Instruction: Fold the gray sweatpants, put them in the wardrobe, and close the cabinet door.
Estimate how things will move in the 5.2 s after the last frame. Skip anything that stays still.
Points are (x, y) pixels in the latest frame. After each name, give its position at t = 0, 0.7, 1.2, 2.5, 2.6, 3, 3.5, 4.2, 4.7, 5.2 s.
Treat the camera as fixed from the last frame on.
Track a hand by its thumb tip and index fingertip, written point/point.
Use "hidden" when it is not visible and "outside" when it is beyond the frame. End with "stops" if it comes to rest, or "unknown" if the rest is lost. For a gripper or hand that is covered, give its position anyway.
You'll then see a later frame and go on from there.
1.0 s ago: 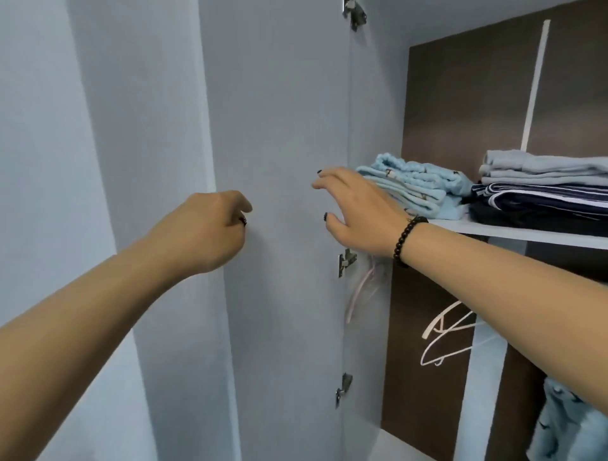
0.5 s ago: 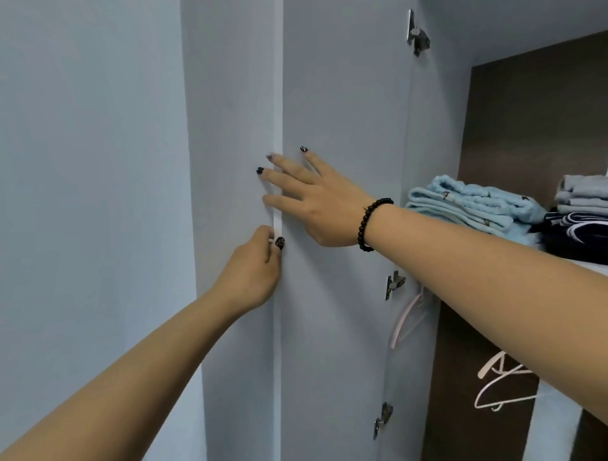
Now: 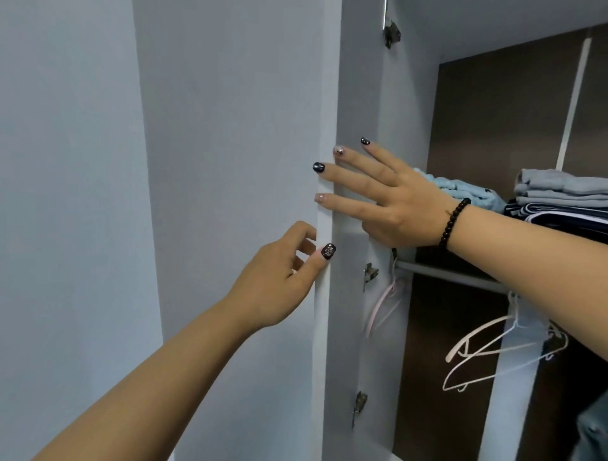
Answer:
plain white wardrobe door: (347, 233) (521, 198) (549, 198) (570, 184) outside stops
left hand: (331, 244)/(321, 246) (579, 287)/(485, 202) (594, 274)/(500, 205) (582, 268)/(505, 214) (594, 285)/(504, 237) outside unknown
right hand: (363, 193)/(316, 184) outside (577, 190)/(573, 175) outside/(601, 188) outside outside unknown

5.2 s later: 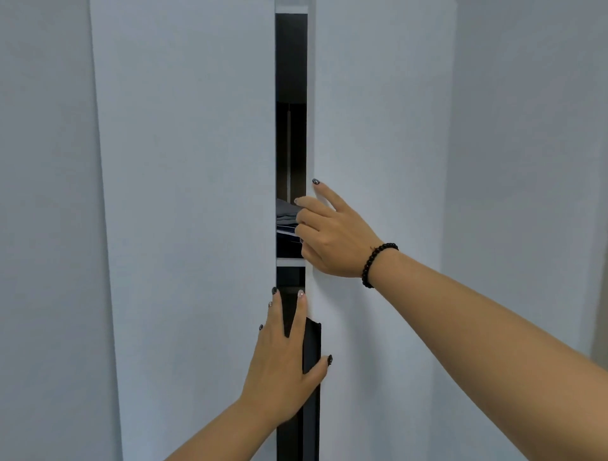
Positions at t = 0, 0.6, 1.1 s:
white wardrobe door with black handle: (378, 238) (359, 229) (359, 228)
left hand: (333, 354)/(300, 295) (294, 317)/(254, 271) (291, 300)/(252, 261)
right hand: (306, 230)/(312, 234) (279, 228)/(289, 195) (285, 241)/(293, 209)

